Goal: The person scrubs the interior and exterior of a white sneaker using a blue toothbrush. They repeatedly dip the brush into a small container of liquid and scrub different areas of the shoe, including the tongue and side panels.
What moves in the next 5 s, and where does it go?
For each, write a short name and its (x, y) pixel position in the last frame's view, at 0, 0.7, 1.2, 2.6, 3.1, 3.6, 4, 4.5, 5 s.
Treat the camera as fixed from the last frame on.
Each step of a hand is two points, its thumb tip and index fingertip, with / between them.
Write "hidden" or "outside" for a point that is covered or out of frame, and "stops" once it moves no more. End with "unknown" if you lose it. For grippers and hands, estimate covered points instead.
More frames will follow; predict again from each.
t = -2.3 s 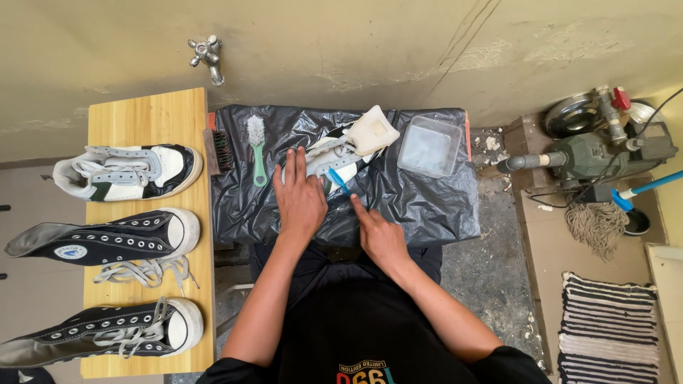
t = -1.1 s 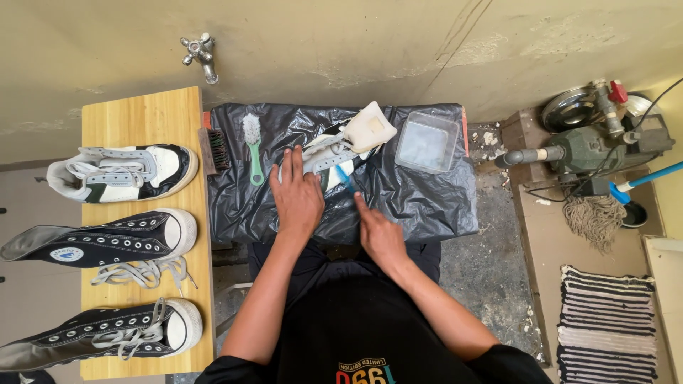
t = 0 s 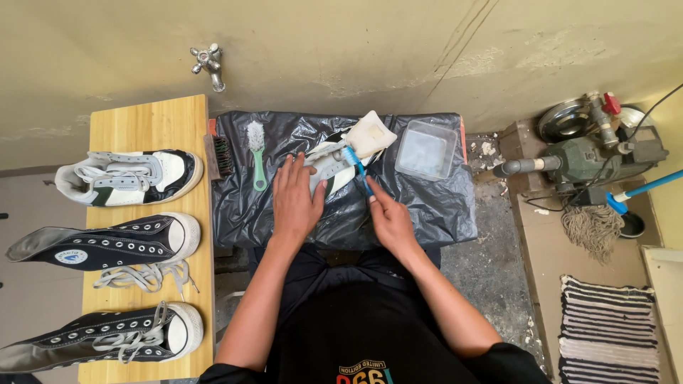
white sneaker with tongue pulled out: (335, 164) (333, 163) (331, 166) (325, 171) (326, 177) (325, 179) (326, 178) (329, 176) (333, 175)
blue toothbrush: (359, 169) (329, 170) (335, 167) (305, 167) (332, 156) (329, 168) (332, 168) (365, 137) (317, 178)
left hand: (324, 183)/(314, 174) (338, 191)/(323, 174) (337, 192)/(323, 177) (317, 213)/(285, 176) (318, 210)/(295, 188) (308, 211)/(306, 196) (305, 212)/(306, 197) stops
right hand: (374, 204)/(367, 180) (349, 199)/(338, 183) (358, 193)/(347, 179) (329, 190)/(317, 179) (354, 186)/(345, 170) (356, 199)/(344, 182) (356, 204)/(344, 184) (389, 170)/(377, 148) (349, 205)/(333, 190)

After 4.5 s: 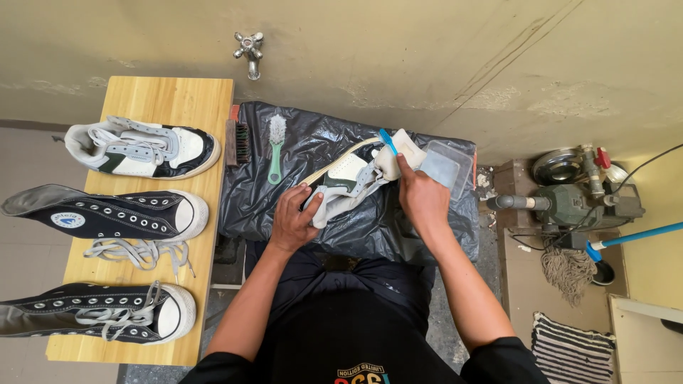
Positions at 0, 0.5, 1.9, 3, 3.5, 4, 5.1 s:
blue toothbrush: (390, 144) (337, 176) (335, 180) (348, 173) (372, 152) (381, 148) (357, 174)
right hand: (407, 180)/(399, 157) (364, 208)/(351, 191) (359, 214)/(346, 195) (372, 207)/(359, 188) (389, 187)/(380, 168) (401, 179)/(390, 161) (385, 206)/(371, 191)

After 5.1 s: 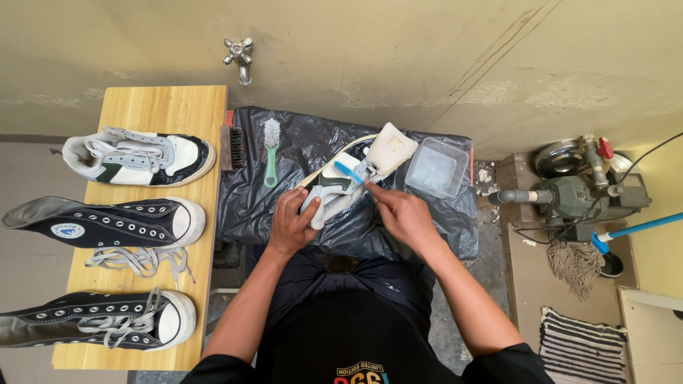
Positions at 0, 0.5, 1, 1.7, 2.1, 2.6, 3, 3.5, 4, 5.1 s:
white sneaker with tongue pulled out: (345, 175) (343, 174) (344, 174) (344, 174) (343, 174) (344, 176) (346, 176) (347, 177) (346, 179) (356, 188)
blue toothbrush: (350, 174) (365, 160) (358, 159) (355, 159) (363, 150) (368, 160) (338, 181) (328, 186) (371, 155) (325, 204)
left hand: (317, 211)/(320, 199) (315, 211)/(321, 197) (316, 212)/(323, 197) (316, 213)/(323, 199) (322, 210)/(317, 193) (315, 212)/(319, 198) (315, 219)/(323, 206) (313, 222)/(326, 209) (313, 222)/(327, 208) (328, 229)/(333, 224)
right hand: (379, 205)/(364, 190) (390, 190)/(377, 172) (383, 188)/(369, 173) (379, 188)/(366, 173) (385, 180)/(374, 162) (393, 192)/(380, 174) (369, 205)/(353, 192) (356, 218)/(343, 202) (394, 190)/(383, 170) (356, 235)/(341, 218)

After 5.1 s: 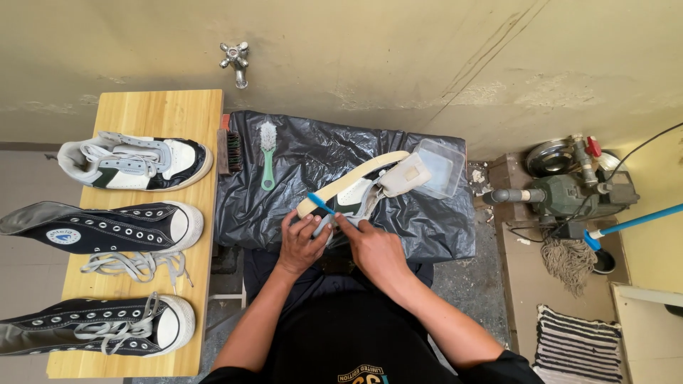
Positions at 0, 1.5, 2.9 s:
white sneaker with tongue pulled out: (352, 190) (354, 191) (343, 170)
blue toothbrush: (322, 205) (347, 186) (395, 188)
left hand: (326, 230)/(331, 225) (326, 230)/(335, 223) (342, 207)/(324, 188)
right hand: (354, 235)/(339, 219) (370, 221)/(356, 203) (405, 212)/(407, 192)

